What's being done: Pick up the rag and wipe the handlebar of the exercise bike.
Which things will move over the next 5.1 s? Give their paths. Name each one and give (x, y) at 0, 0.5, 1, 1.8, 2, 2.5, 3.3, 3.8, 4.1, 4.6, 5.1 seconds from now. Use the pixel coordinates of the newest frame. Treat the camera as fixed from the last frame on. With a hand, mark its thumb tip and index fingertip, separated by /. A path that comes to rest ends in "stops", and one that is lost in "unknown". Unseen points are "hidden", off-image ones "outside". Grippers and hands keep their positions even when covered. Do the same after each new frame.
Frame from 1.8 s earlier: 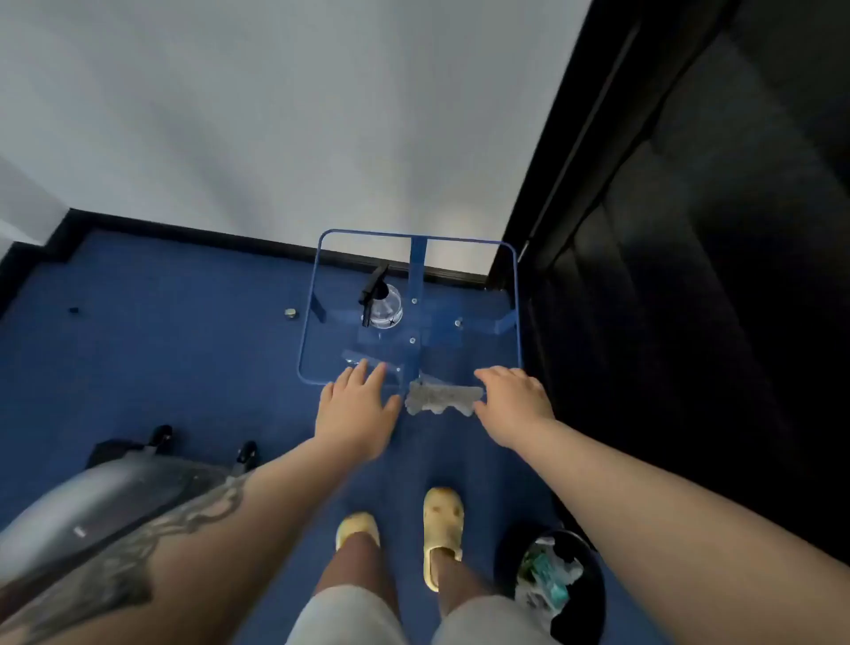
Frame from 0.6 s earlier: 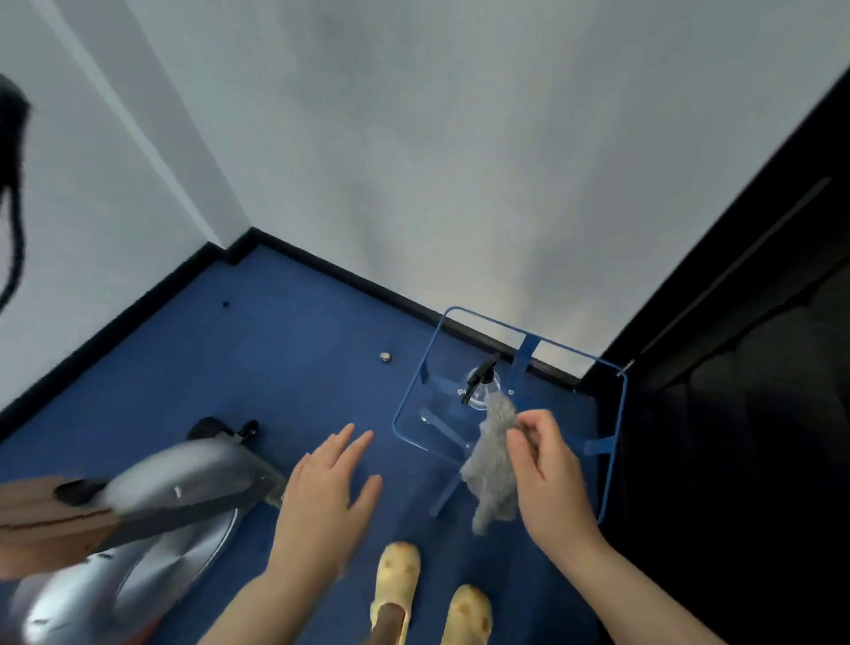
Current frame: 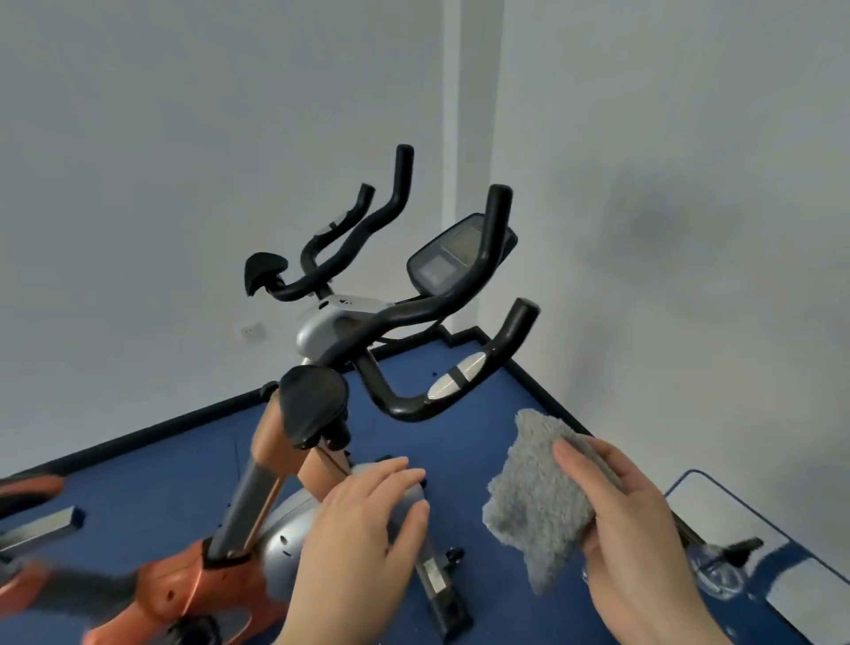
grey cleaning rag: (542, 495) (356, 471) (297, 382) (306, 373) (299, 392) (307, 400) (296, 408) (308, 381) (330, 368) (326, 405) (339, 391)
left hand: (426, 500)/(432, 463) (249, 470)/(276, 443) (263, 397)/(277, 372) (278, 383)/(289, 373) (277, 381)/(288, 376) (273, 391)/(289, 382) (268, 391)/(287, 384) (279, 380)/(284, 375) (293, 385)/(291, 366) (293, 385)/(289, 363) (320, 352)/(325, 344)
right hand: (557, 455)/(555, 449) (385, 419)/(384, 419) (288, 399)/(299, 386) (307, 379)/(310, 375) (292, 422)/(291, 416) (276, 426)/(274, 429) (290, 424)/(295, 422) (306, 388)/(311, 380) (324, 364)/(327, 362) (318, 410)/(334, 389) (337, 379)/(350, 366)

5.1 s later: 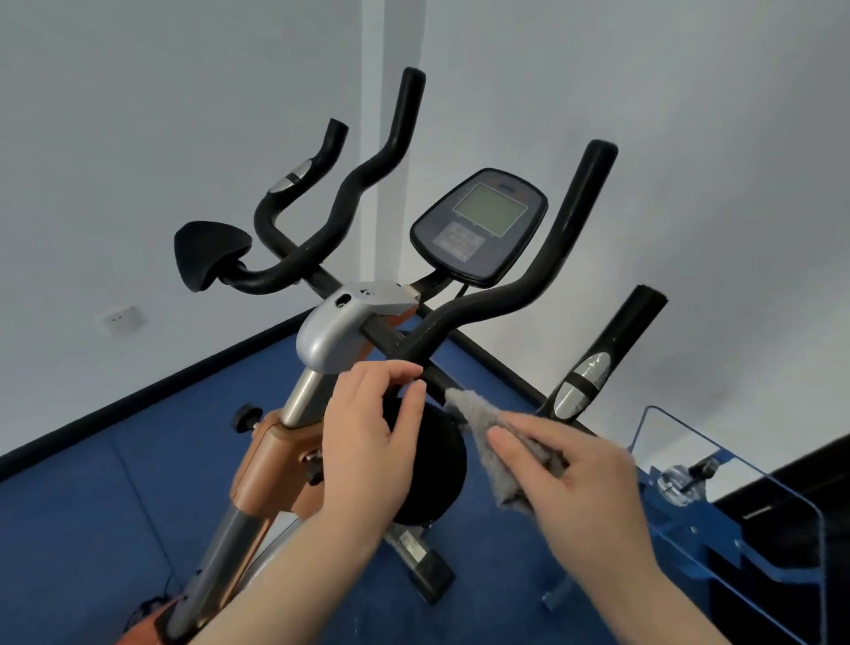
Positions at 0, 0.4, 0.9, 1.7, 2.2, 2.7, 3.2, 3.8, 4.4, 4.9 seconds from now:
grey cleaning rag: (494, 446) (476, 394) (446, 376) (448, 391) (497, 456) (579, 358) (568, 367) (631, 288) (572, 346) (467, 406)
left hand: (419, 384)/(425, 372) (414, 380)/(418, 374) (413, 380)/(419, 376) (413, 385)/(424, 381) (498, 386)/(517, 358) (511, 375)/(516, 369) (517, 378)/(521, 379) (514, 377)/(518, 382) (480, 361)/(498, 347) (386, 378)/(389, 364)
right hand: (493, 430)/(489, 404) (474, 407)/(478, 398) (448, 399)/(446, 372) (450, 388)/(455, 379) (499, 429)/(491, 404) (611, 351)/(586, 334) (584, 346)/(585, 350) (644, 277)/(636, 276) (565, 369)/(564, 330) (462, 420)/(462, 379)

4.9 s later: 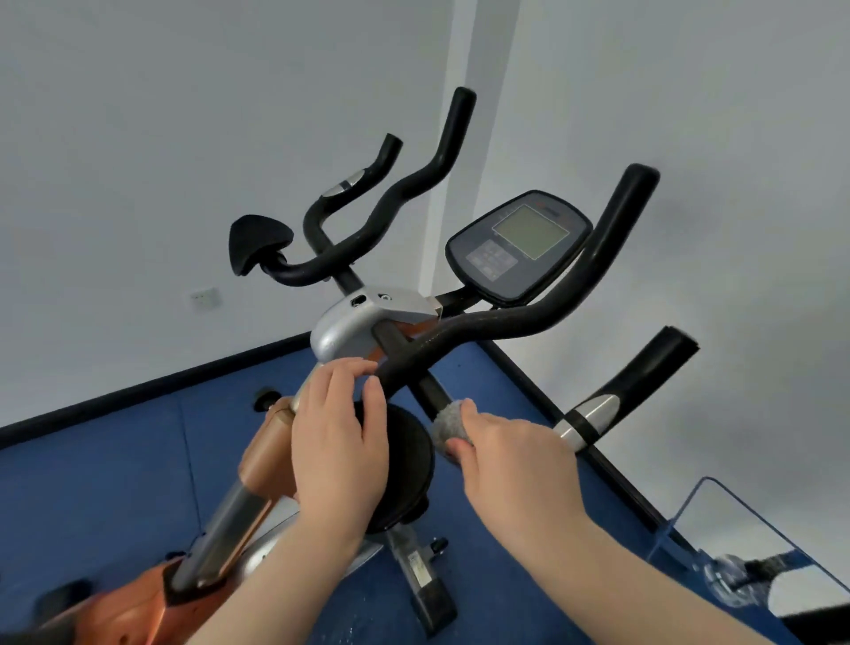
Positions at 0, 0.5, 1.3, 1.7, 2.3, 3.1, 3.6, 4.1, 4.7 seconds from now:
grey cleaning rag: (452, 424) (435, 402) (421, 347) (392, 356) (469, 328) (550, 305) (681, 165) (654, 222) (578, 343)
left hand: (369, 379)/(378, 366) (366, 379)/(375, 373) (387, 393)/(376, 355) (391, 384)/(382, 350) (414, 335)/(435, 321) (514, 299)/(535, 288) (519, 308)/(538, 299) (518, 306)/(536, 295) (495, 321)/(522, 294)
right hand: (442, 438)/(454, 396) (430, 401)/(428, 380) (435, 336)/(418, 339) (405, 364)/(390, 360) (495, 335)/(471, 324) (579, 290)/(552, 301) (679, 133)/(664, 113) (674, 176)/(662, 198) (579, 299)/(593, 331)

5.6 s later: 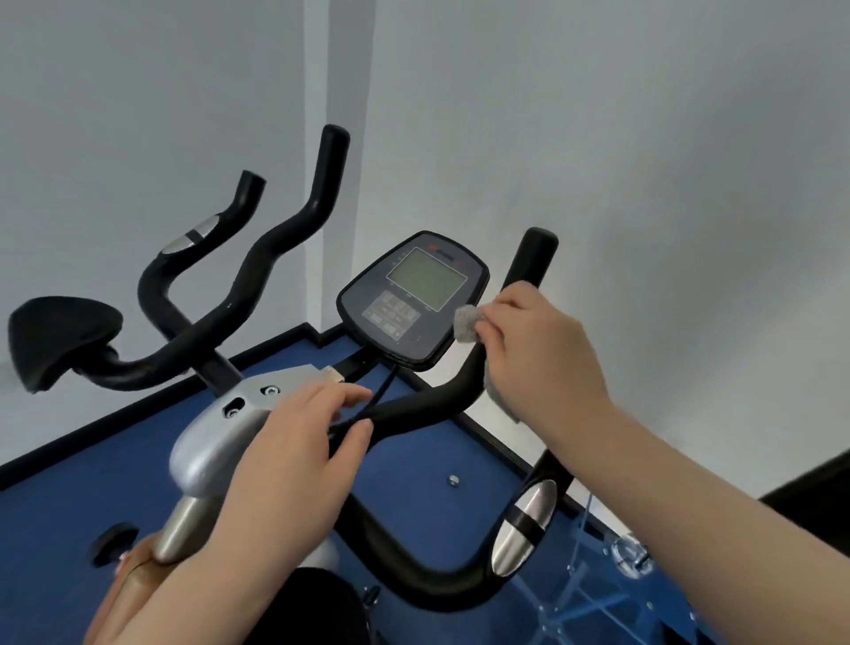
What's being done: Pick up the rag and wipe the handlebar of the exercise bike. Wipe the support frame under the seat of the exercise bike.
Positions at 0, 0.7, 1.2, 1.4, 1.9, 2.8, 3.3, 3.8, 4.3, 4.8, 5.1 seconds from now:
grey cleaning rag: (475, 335) (314, 500) (328, 421) (344, 440) (279, 432) (300, 436) (315, 466) (281, 466) outside hidden hidden
left hand: (369, 423)/(377, 395) (231, 526)/(260, 510) (278, 519)/(287, 517) (270, 525)/(277, 517) (270, 526)/(276, 515) (261, 534)/(268, 521) (251, 546)/(264, 533) (215, 567)/(235, 558) outside unknown
right hand: (489, 324)/(482, 328) (299, 473)/(280, 477) (301, 419)/(292, 421) (295, 454)/(290, 447) (249, 432)/(265, 420) (252, 431)/(276, 413) (265, 469)/(277, 455) (244, 444)/(259, 421) outside unknown

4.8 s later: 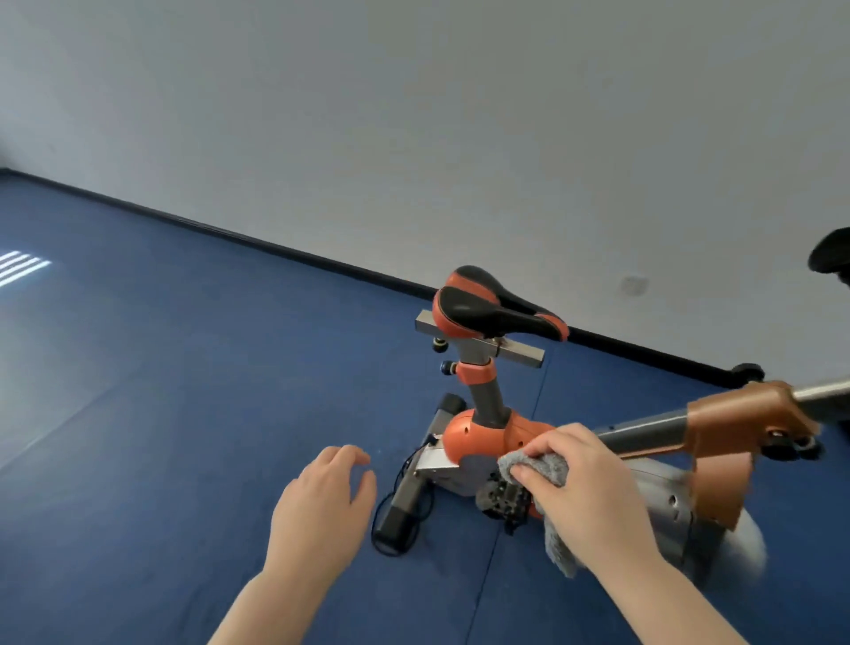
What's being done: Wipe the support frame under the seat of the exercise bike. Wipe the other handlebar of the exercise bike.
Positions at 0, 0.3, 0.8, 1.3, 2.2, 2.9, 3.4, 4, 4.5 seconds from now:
grey cleaning rag: (545, 489) (382, 456) (362, 338) (373, 250) (477, 179) (567, 162) (640, 192) (846, 216) (847, 222)
left hand: (366, 465)/(370, 457) (228, 420)/(240, 416) (259, 313)/(268, 313) (304, 235)/(310, 237) (462, 158)/(470, 163) (581, 150)/(585, 156) (657, 182)/(661, 190) (822, 225)/(828, 230) outside
right hand: (511, 470)/(522, 464) (361, 430)/(372, 427) (349, 319)/(357, 317) (366, 238)/(371, 236) (485, 170)/(486, 169) (584, 154)/(584, 155) (658, 188)/(657, 186) outside outside

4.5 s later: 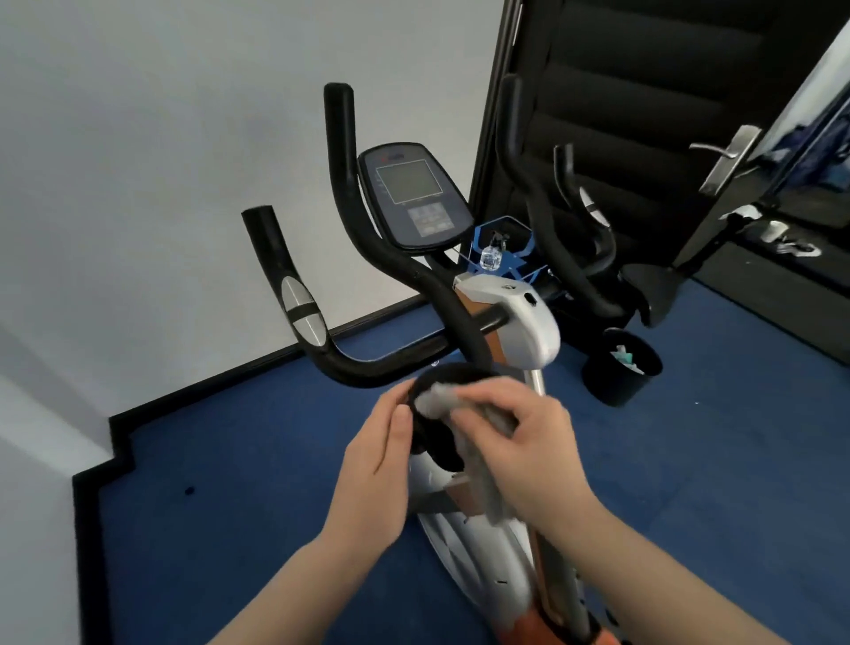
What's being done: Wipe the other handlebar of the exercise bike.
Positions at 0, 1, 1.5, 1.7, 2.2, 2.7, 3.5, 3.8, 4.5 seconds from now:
grey cleaning rag: (471, 432) (510, 445) (488, 501) (459, 413) (453, 371) (509, 416) (452, 442) (545, 372) (471, 332)
left hand: (406, 404)/(433, 378) (412, 390)/(437, 392) (411, 392)/(439, 389) (407, 394)/(437, 390) (408, 392)/(437, 384) (412, 400)/(434, 384) (403, 395)/(438, 391) (432, 347)/(425, 327) (414, 351)/(420, 334)
right hand: (452, 409)/(443, 393) (498, 443)/(482, 425) (481, 451)/(486, 425) (468, 438)/(456, 415) (459, 371)/(445, 359) (497, 410)/(493, 389) (465, 454)/(445, 441) (540, 350)/(535, 330) (460, 330)/(472, 329)

